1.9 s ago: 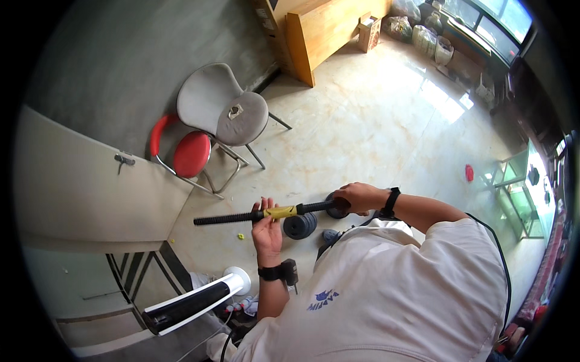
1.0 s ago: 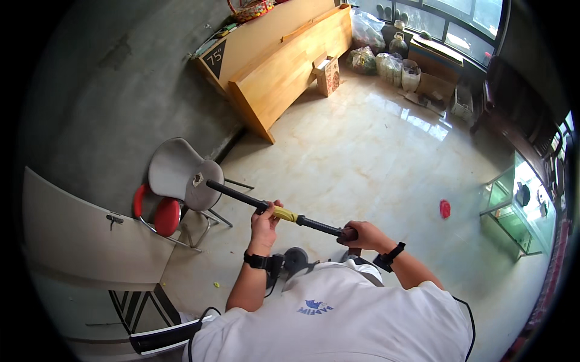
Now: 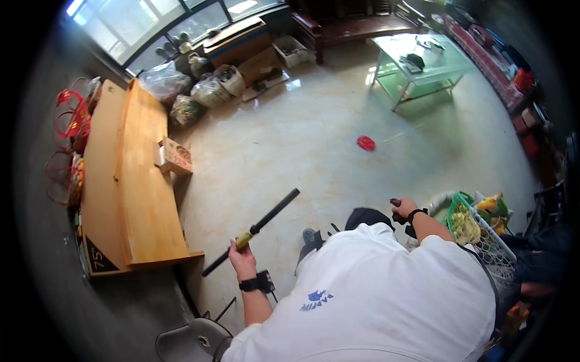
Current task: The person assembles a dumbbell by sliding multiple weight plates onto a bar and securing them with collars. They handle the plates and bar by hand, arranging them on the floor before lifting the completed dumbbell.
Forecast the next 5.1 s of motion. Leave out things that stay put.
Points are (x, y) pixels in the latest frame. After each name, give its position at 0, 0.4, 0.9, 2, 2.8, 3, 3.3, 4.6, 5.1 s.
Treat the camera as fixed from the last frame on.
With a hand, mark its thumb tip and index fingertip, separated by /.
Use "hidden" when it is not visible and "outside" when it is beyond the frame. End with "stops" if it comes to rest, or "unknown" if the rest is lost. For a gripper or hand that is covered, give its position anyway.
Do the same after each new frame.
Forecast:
black threaded dumbbell bar with yellow grip: (243, 240) (264, 181) (250, 186) (261, 231) (235, 193) (226, 189) (270, 272) (329, 311) (317, 264)
brown cloth: (397, 208) (399, 207) (414, 126) (314, 97) (379, 107) (383, 110) (341, 116) (229, 262) (284, 270)
left hand: (229, 240)/(234, 238) (248, 174)/(254, 174) (232, 184)/(239, 183) (259, 248)/(259, 244) (218, 198)/(231, 205) (210, 194)/(222, 201) (254, 291)/(273, 286) (319, 310)/(325, 311) (308, 264)/(312, 263)
right hand: (392, 211)/(395, 208) (400, 196)/(400, 201) (416, 117)/(413, 120) (306, 102)/(309, 105) (374, 104)/(375, 102) (380, 113)/(381, 114) (334, 113)/(338, 111) (231, 264)/(230, 263) (282, 273)/(281, 269)

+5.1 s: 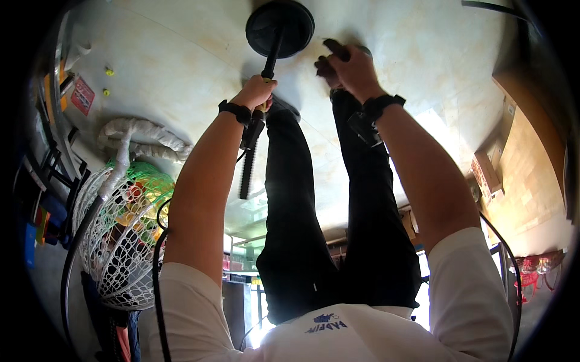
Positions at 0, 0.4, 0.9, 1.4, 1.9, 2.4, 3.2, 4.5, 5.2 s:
black threaded dumbbell bar with yellow grip: (263, 95) (289, 99) (289, 64) (269, 48) (250, 62) (250, 50) (373, 41) (379, 60) (395, 53)
brown cloth: (328, 62) (322, 156) (300, 125) (286, 108) (300, 86) (278, 17) (456, 100) (406, 92) (416, 100)
black textured weight plate: (280, 28) (280, 28) (280, 28) (280, 28) (280, 28) (280, 28) (280, 28) (322, 1) (294, 7)
left hand: (279, 82)/(272, 89) (295, 78)/(293, 88) (288, 44)/(294, 57) (268, 62)/(274, 67) (278, 84)/(283, 86) (252, 107)/(257, 105) (271, 85)/(269, 78) (325, 16)/(314, 4) outside
right hand: (331, 56)/(336, 55) (315, 129)/(312, 142) (283, 149)/(300, 99) (291, 115)/(283, 94) (312, 81)/(299, 69) (291, 26)/(275, 18) (450, 97)/(440, 74) (406, 90)/(407, 90) (417, 99)/(417, 100)

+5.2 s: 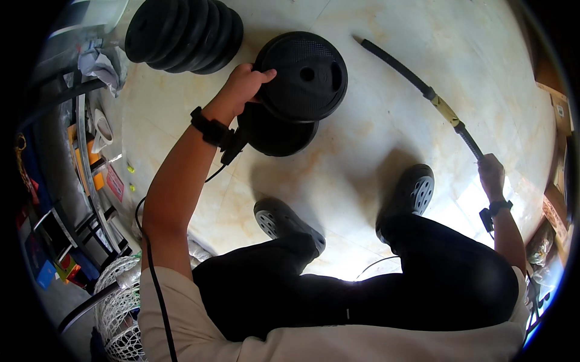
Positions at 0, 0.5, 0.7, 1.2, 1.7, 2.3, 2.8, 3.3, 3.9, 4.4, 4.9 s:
black threaded dumbbell bar with yellow grip: (444, 110) (419, 93) (411, 86) (380, 69) (345, 77) (300, 74) (295, 81) (297, 95) (309, 89) (358, 28) (386, 33)
brown cloth: (483, 164) (463, 156) (455, 149) (435, 137) (419, 133) (403, 136) (395, 146) (391, 158) (398, 163) (413, 125) (409, 123)
black textured weight plate: (302, 76) (312, 69) (311, 68) (320, 61) stops
small black weight plate: (152, 29) (152, 29) (152, 29) (153, 24) (162, 29) (212, 33) (248, 50) (251, 70) (259, 63) outside outside
small black weight plate: (170, 33) (170, 33) (170, 33) (170, 33) (170, 33) (170, 33) (170, 33) (161, 28) (157, 58) (226, 99) (291, 102)
left hand: (275, 69)/(271, 75) (281, 73)/(273, 72) (277, 66)/(269, 64) (192, 20)/(155, 4) (188, 32)/(162, 26) (208, 35)/(181, 32) (240, 47)/(224, 42) (181, 44)/(168, 22) (167, 77)/(160, 57) (216, 116)/(205, 96) (263, 116)/(262, 93)
right hand: (484, 160)/(484, 162) (460, 151)/(460, 154) (451, 146)/(452, 150) (430, 135)/(432, 138) (414, 131)/(417, 130) (397, 137)/(401, 136) (390, 153)/(392, 153) (388, 167)/(390, 167) (394, 172)/(394, 169) (407, 131)/(409, 131) (403, 126)/(407, 127)

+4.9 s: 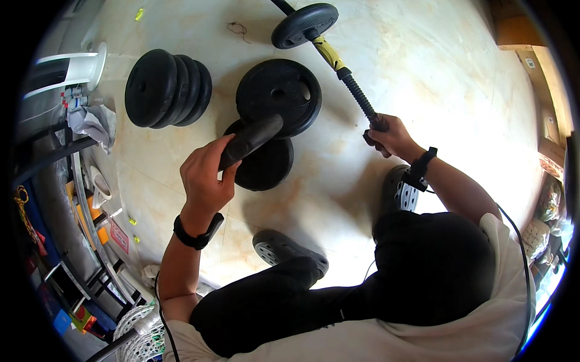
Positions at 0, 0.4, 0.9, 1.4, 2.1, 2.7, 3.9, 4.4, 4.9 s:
black threaded dumbbell bar with yellow grip: (328, 53) (327, 68) (327, 68) (343, 69) (358, 60) (355, 58) (224, 99) (170, 218) (159, 226)
brown cloth: (375, 129) (372, 130) (392, 179) hidden hidden hidden (404, 110) (330, 95) (157, 135)
small black weight plate: (304, 25) (310, 41) (310, 41) (321, 39) (335, 36) (338, 25) (163, 76) (145, 227) (145, 237)
small black weight plate: (249, 141) (288, 139) (383, 178) (394, 161) (385, 121) (366, 93) (279, 125) (205, 198) (191, 200)
left hand: (236, 157)/(230, 137) (267, 158)/(268, 132) (365, 189)/(375, 169) (351, 85)/(345, 88) (367, 88)/(362, 89) (349, 40)/(346, 48) (207, 62)/(199, 90) (162, 205)/(172, 215) (175, 211)/(185, 214)
right hand: (370, 134)/(374, 134) (367, 134)/(374, 133) (397, 191)/(387, 168) (413, 177)/(402, 159) (397, 128)/(394, 120) (379, 93)/(371, 79) (396, 87)/(402, 88) (335, 85)/(351, 83) (198, 95)/(185, 87)

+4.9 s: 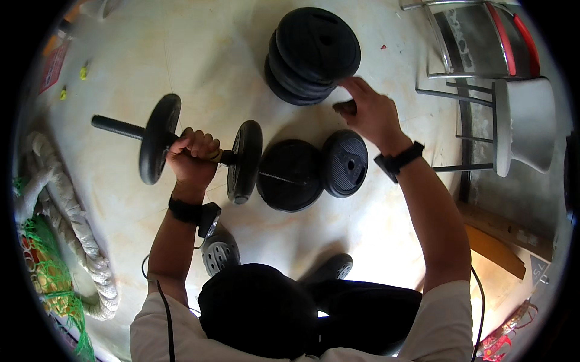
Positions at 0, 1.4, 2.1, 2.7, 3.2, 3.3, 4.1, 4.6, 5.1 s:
black threaded dumbbell bar with yellow grip: (199, 151) (201, 142) (167, 177) (165, 178) (166, 176) (169, 178) (159, 184) (167, 186) (221, 184)
brown cloth: (345, 109) (374, 192) stops
small black weight plate: (159, 138) (165, 130) (134, 166) (131, 169) (130, 168) (131, 170) (128, 174) (131, 180) (179, 177)
small black weight plate: (245, 161) (227, 154) (187, 189) (184, 184) (192, 177) (193, 180) (174, 181) (186, 185) (232, 185)
black weight plate: (319, 44) (316, 46) (301, 185) (294, 183) (301, 193) (300, 193) (283, 187) (288, 184) (277, 189)
left hand: (185, 138)/(184, 150) (182, 132)/(181, 144) (146, 167)/(144, 178) (141, 164)/(140, 178) (142, 159)/(142, 176) (143, 161)/(142, 177) (138, 163)/(144, 175) (142, 168)/(143, 183) (191, 166)/(191, 181)
right hand: (342, 108)/(346, 92) (303, 88)/(309, 32) (311, 224)/(308, 172) (304, 224)/(286, 190) (308, 212)/(309, 178) (298, 218)/(306, 181) (269, 223)/(285, 184) (270, 219)/(288, 184) (260, 217)/(288, 183)

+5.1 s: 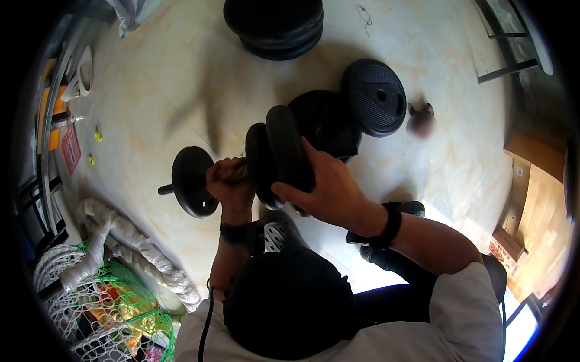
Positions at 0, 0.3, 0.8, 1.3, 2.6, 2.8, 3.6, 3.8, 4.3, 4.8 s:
black threaded dumbbell bar with yellow grip: (231, 172) (234, 170) (198, 191) (178, 210) (201, 177) (199, 180) (197, 180) (195, 186) (200, 186) (195, 188)
small black weight plate: (195, 181) (196, 177) (159, 204) (147, 221) (171, 185) (170, 187) (167, 186) (169, 192) (167, 192) (163, 193)
small black weight plate: (261, 166) (271, 163) (232, 179) (205, 197) (232, 169) (230, 171) (225, 173) (224, 179) (230, 178) (226, 182)
black weight plate: (288, 156) (296, 155) (314, 151) (319, 135) (332, 133) (332, 133) hidden hidden hidden hidden
black weight plate: (273, 11) (273, 11) hidden hidden (273, 9) (283, 9) (346, 137) stops
black weight plate: hidden hidden hidden hidden hidden (279, 17) (279, 17) (279, 17) (289, 17) (301, 43)
left hand: (214, 164)/(220, 177) (220, 160)/(224, 173) (175, 188)/(183, 200) (158, 204)/(163, 217) (185, 171)/(191, 182) (184, 174)/(191, 185) (179, 175)/(185, 186) (180, 182)/(186, 193) stops
right hand: (281, 191)/(307, 143) (291, 185)/(308, 148) (320, 167)/(337, 129) (330, 161)/(320, 136) (291, 41)/(259, 2) (311, 44)/(293, 1) (353, 188)/(334, 156) (348, 182)/(334, 152) (274, 49)/(287, 10) (334, 28)/(299, 20)

